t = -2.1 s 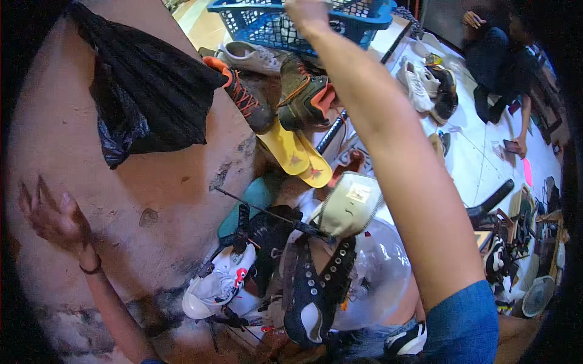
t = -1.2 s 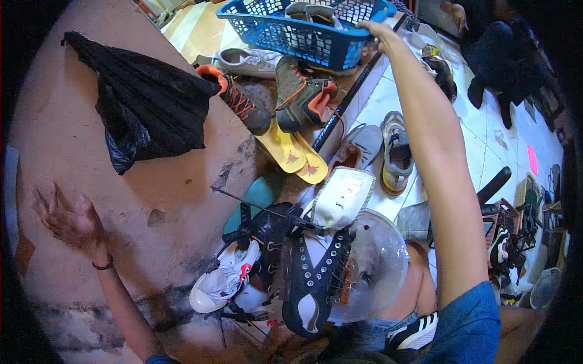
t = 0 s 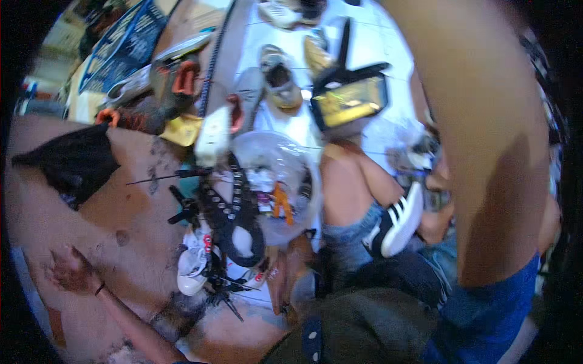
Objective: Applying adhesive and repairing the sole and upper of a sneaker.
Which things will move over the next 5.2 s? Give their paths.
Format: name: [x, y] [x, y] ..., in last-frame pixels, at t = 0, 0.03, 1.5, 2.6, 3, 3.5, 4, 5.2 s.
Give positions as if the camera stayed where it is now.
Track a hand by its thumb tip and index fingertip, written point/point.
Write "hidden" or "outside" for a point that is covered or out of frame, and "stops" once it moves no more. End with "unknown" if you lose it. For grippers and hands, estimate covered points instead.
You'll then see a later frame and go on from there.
black sneaker with white stripes and sole: [395, 221] [395, 221] [395, 221] [397, 212] [374, 265] [371, 331] [405, 301] [369, 249]
dark bottle with white cloth: hidden hidden [421, 148] [437, 137] [478, 142] [543, 193] [545, 196] [503, 169]
smartphone on box stand: [351, 103] [351, 103] [307, 100] [298, 100] stops
left hand: [69, 245]/[52, 253] [68, 244]/[51, 253] [359, 116]/[338, 105] [407, 181]/[400, 163] [357, 251]/[346, 201] [374, 350]/[364, 322] [394, 287]/[400, 236] [364, 206]/[381, 180]
right hand: outside outside [403, 157]/[409, 132] [416, 139]/[427, 121] [448, 146]/[451, 117] [512, 168]/[519, 149] [514, 171]/[521, 152] [478, 155]/[488, 146]

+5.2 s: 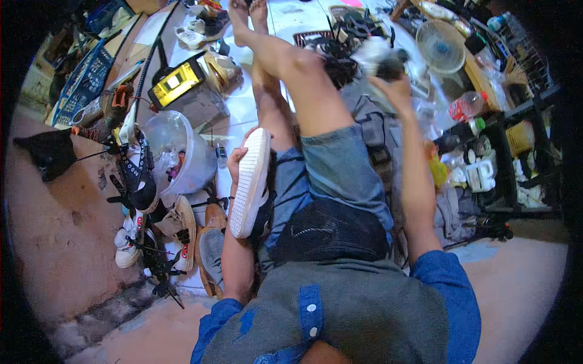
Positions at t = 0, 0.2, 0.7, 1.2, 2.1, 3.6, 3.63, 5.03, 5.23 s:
black sneaker with white stripes and sole: [251, 184] [253, 186] [258, 183] [253, 182] [264, 174] [279, 171] stops
dark bottle with white cloth: [386, 66] [336, 84] [324, 83] [342, 91] [331, 92] stops
left hand: [243, 150]/[259, 127] [243, 153]/[260, 129] [250, 147]/[264, 126] [246, 150]/[262, 126] [262, 139]/[277, 120] [279, 134]/[288, 118] stops
right hand: [369, 77]/[382, 68] [322, 98]/[336, 86] [308, 101]/[317, 88] [331, 99]/[342, 88] [342, 100]/[348, 82] [327, 150]/[329, 152] [328, 151]/[330, 153] [459, 291]/[435, 283] [442, 296]/[418, 284]

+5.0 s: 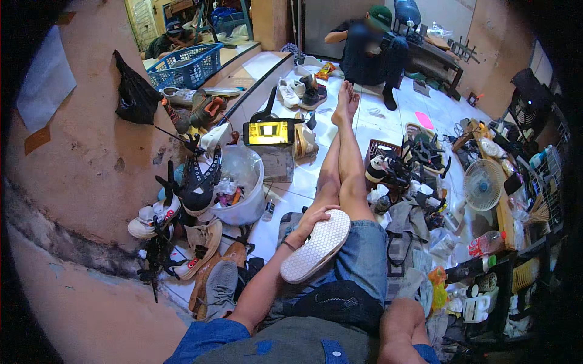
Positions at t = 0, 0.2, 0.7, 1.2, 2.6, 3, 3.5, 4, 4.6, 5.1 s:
black sneaker with white stripes and sole: [315, 246] [317, 245] [316, 242] [314, 242] [277, 239] [282, 241] [290, 243] stops
dark bottle with white cloth: [381, 204] [381, 204] [381, 204] [381, 204] [378, 202] [377, 198] [364, 195] stops
thin blue paintbrush: hidden hidden hidden hidden hidden hidden hidden [379, 200] [385, 201] [400, 200]
left hand: [330, 216]/[340, 208] [329, 215]/[340, 208] [327, 213]/[338, 205] [324, 209]/[335, 206] [279, 200]/[299, 198] [284, 200]/[304, 199] [290, 201]/[311, 201] [293, 203]/[312, 202] stops
right hand: [426, 360]/[411, 346] [414, 359]/[399, 345] outside/[402, 360] [361, 245]/[355, 247] [365, 213]/[385, 199] [368, 197]/[379, 193] [355, 195]/[365, 190] [380, 198]/[382, 196] [384, 208]/[387, 200] [414, 202]/[401, 201]

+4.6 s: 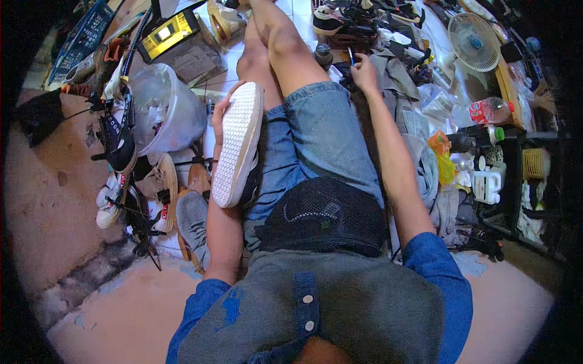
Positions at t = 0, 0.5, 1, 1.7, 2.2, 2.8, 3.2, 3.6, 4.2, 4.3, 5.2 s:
black sneaker with white stripes and sole: [239, 146] [239, 144] [240, 144] [251, 138] [248, 138] [247, 141] [249, 142] [247, 142] [235, 149] [247, 160] [334, 203]
dark bottle with white cloth: [322, 55] [322, 55] [325, 54] [396, 52] [317, 111] [294, 125] [292, 124] [292, 136] [283, 129] stops
thin blue paintbrush: [352, 57] [368, 52] [343, 45] [344, 61] [344, 80] [312, 84] [304, 86] [306, 99] [361, 111] [383, 98] [442, 144]
left hand: [227, 99]/[247, 82] [227, 98]/[248, 81] [228, 97]/[249, 81] [239, 87]/[266, 73] [230, 89]/[263, 74] [230, 91]/[262, 72] [230, 89]/[260, 70] [232, 93]/[260, 76] [204, 95]/[231, 68] [208, 102]/[248, 70] [343, 138]/[371, 123]
right hand: [352, 66]/[354, 56] [389, 52]/[371, 53] [319, 75]/[324, 52] [366, 65]/[375, 59] [304, 138]/[311, 116] [296, 140]/[295, 116] [297, 138]/[289, 113] [302, 148]/[294, 122] [344, 126]/[353, 90] [378, 110]/[383, 91] [482, 144]/[468, 113]

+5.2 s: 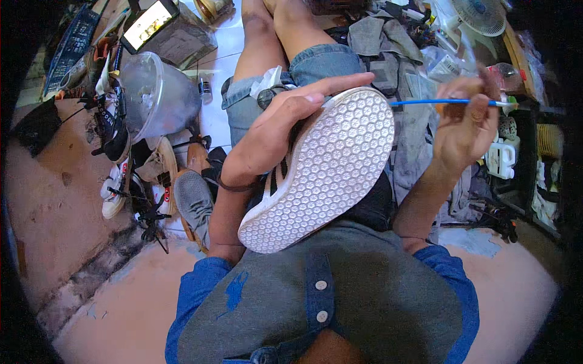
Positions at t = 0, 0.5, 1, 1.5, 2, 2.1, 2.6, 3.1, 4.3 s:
black sneaker with white stripes and sole: [321, 171] [320, 170] [315, 177] [304, 184] [304, 185] [304, 185] [302, 188] [302, 188] [190, 161]
left hand: [320, 94]/[360, 80] [319, 96]/[360, 79] [321, 108]/[329, 75] [337, 110]/[341, 102] [339, 116]/[339, 106] [337, 118]/[334, 108] [339, 121]/[326, 112] [339, 126]/[327, 112] [130, 144]/[153, 89]
right hand: [493, 103]/[474, 67] [394, 75]/[384, 49] [357, 96]/[351, 84] [356, 109]/[365, 99] [360, 111]/[365, 100] [359, 112]/[365, 101] [351, 117]/[355, 105] [355, 116]/[358, 103] [288, 185]/[286, 157]

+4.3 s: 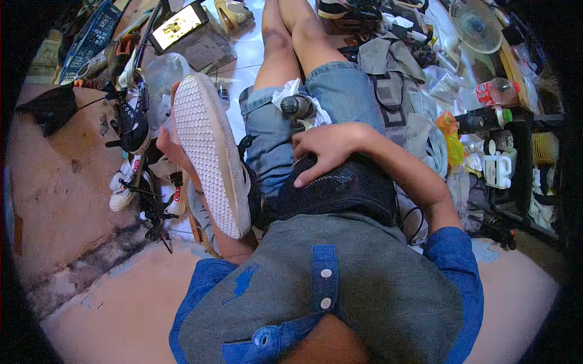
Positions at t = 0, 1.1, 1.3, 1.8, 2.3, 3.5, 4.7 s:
black sneaker with white stripes and sole: [212, 157] [252, 131] [271, 136] [293, 153] [280, 146] [300, 153] [329, 190]
left hand: [157, 132]/[183, 86] [211, 75]/[230, 45] [228, 79]/[261, 47] [274, 100]/[293, 70] [253, 91]/[276, 63] [270, 79]/[312, 68] [298, 194]/[313, 170]
right hand: [303, 186]/[300, 163] [402, 211]/[408, 205] [398, 199]/[400, 189] [365, 120]/[370, 119] [376, 210]/[367, 187] [381, 136]/[383, 135] [373, 128]/[366, 132]

